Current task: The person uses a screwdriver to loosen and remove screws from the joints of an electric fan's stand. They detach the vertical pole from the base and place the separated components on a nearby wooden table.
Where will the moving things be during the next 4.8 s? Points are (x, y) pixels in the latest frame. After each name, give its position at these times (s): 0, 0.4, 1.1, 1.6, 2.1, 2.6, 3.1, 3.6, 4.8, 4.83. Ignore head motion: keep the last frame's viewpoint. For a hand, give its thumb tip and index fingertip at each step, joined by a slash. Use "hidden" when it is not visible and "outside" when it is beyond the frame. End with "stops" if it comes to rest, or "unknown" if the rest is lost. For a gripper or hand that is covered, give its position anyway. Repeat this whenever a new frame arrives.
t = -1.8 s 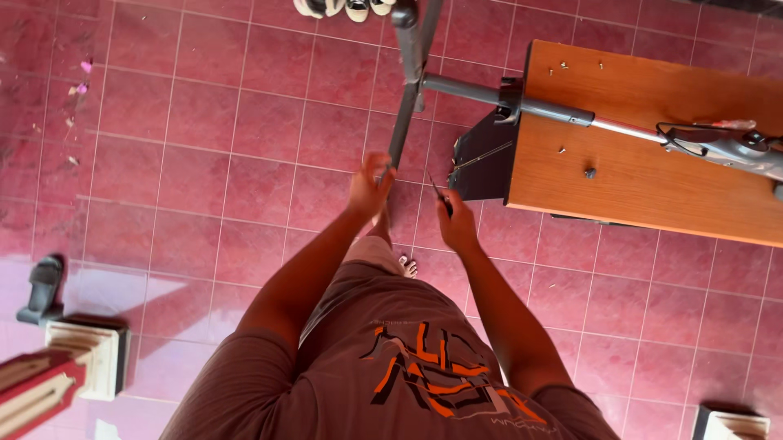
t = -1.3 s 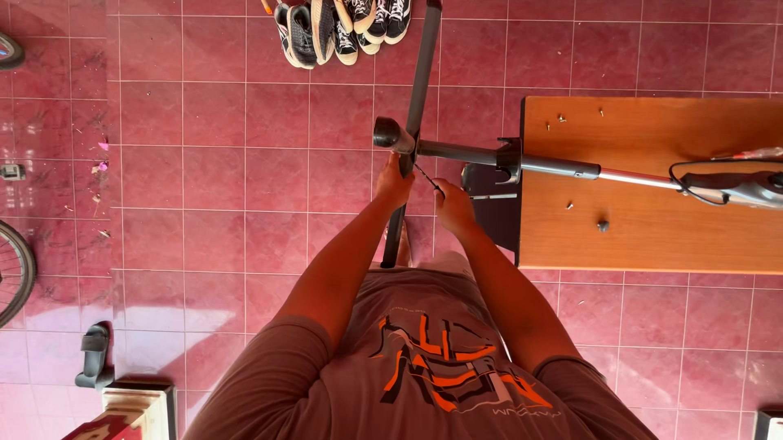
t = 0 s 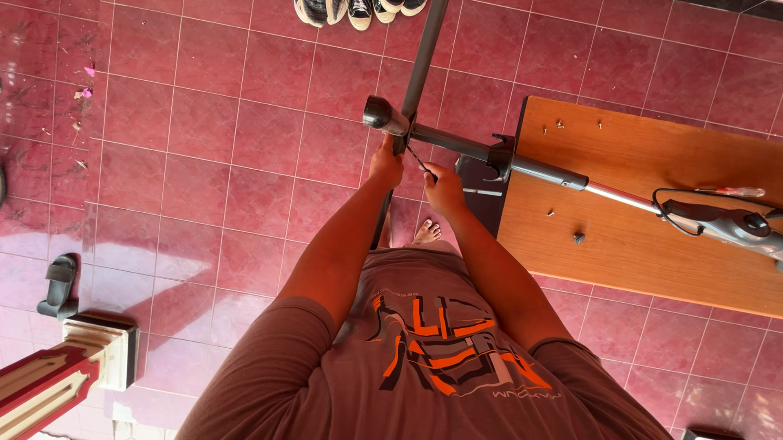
right hand: (425, 173)/(424, 164) (429, 170)/(425, 166) (440, 165)/(443, 163) (439, 164)/(442, 161) (442, 165)/(442, 154) (440, 166)/(441, 159) (436, 168)/(439, 158) (439, 164)/(440, 153) (441, 172)/(445, 164) (440, 170)/(444, 165)

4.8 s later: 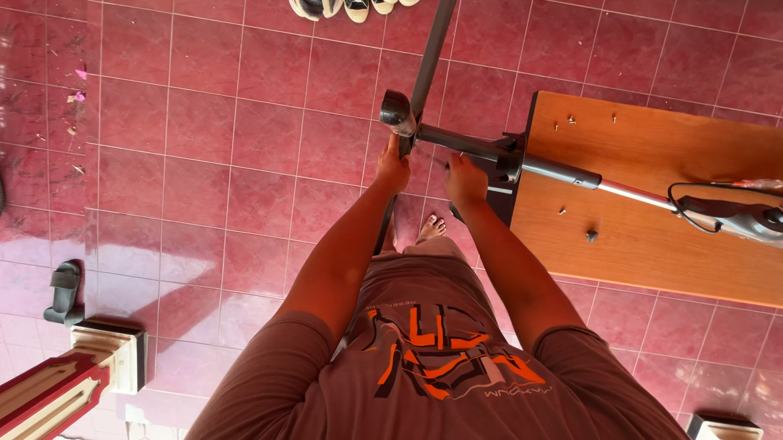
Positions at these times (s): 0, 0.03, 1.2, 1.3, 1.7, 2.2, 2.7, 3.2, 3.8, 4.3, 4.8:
black-handled screwdriver: (440, 164) (440, 167) (428, 149) stops
right hand: (449, 171)/(453, 163) (448, 170)/(452, 164) (420, 143)/(414, 149) stops

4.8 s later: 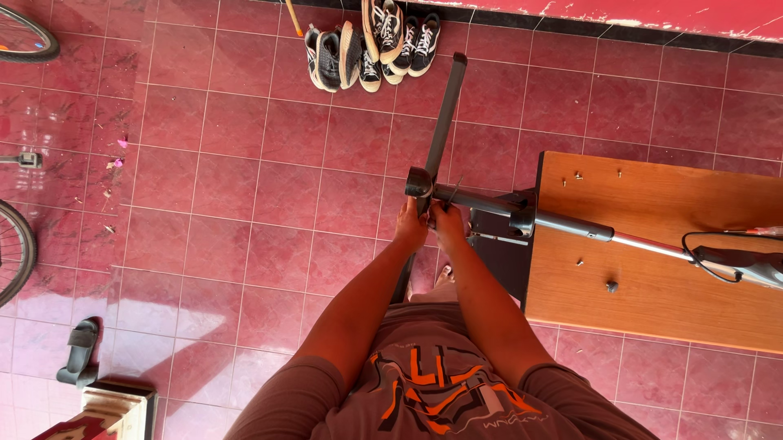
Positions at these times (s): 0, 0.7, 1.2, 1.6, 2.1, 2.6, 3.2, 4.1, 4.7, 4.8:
right hand: (432, 198)/(434, 209) (432, 199)/(431, 211) (433, 196)/(431, 202) (431, 199)/(432, 203) (450, 227)/(453, 221) (454, 226)/(454, 219) (460, 223)/(460, 221) (460, 221)/(466, 223) stops

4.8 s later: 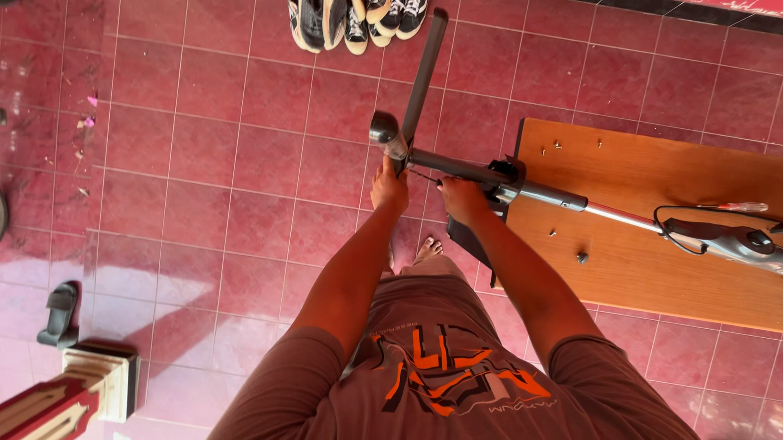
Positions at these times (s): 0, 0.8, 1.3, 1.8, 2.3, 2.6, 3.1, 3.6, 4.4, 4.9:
black-handled screwdriver: (432, 181) (431, 181) (431, 182) (432, 180) (433, 180) (432, 182) (433, 181) (440, 189) (420, 170) (423, 170)
right hand: (438, 189)/(446, 189) (438, 190)/(444, 188) (441, 191)/(444, 189) (440, 189)/(443, 185) (440, 188)/(444, 179) (436, 190)/(442, 190) (442, 191)/(442, 174) (447, 195)/(449, 185) (412, 168)/(404, 177) (411, 165)/(408, 173)

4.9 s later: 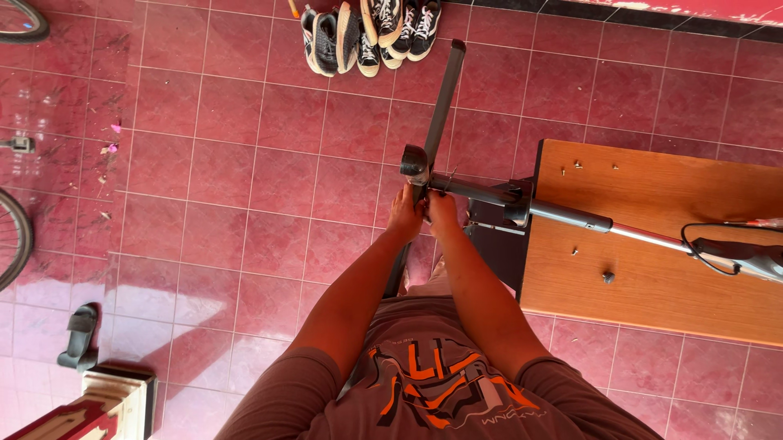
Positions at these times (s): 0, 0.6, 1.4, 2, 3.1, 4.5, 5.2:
left hand: (421, 203)/(412, 182) (425, 193)/(414, 175) (420, 198)/(402, 168) stops
right hand: (429, 187)/(426, 195) (441, 203)/(442, 201) (446, 210)/(447, 209) (446, 210)/(446, 208) (451, 208)/(457, 209) (459, 212)/(461, 202) (455, 215)/(459, 213)

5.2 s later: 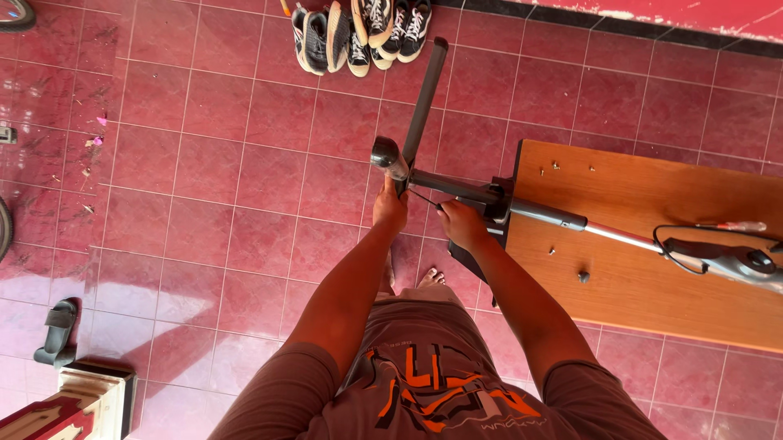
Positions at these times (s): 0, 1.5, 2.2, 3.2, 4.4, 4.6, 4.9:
black-handled screwdriver: (432, 202) (430, 203) (432, 205) (418, 187) (535, 267) (532, 258) (521, 278)
left hand: (406, 193)/(391, 165) (408, 193)/(390, 167) (410, 190)/(388, 171) (410, 190)/(385, 170) (398, 209)/(384, 175) stops
right hand: (438, 212)/(443, 210) (434, 209)/(436, 204) (436, 211)/(439, 207) (411, 193)/(412, 191) (536, 271)/(541, 266) (532, 261)/(538, 255) (519, 267)/(519, 263)

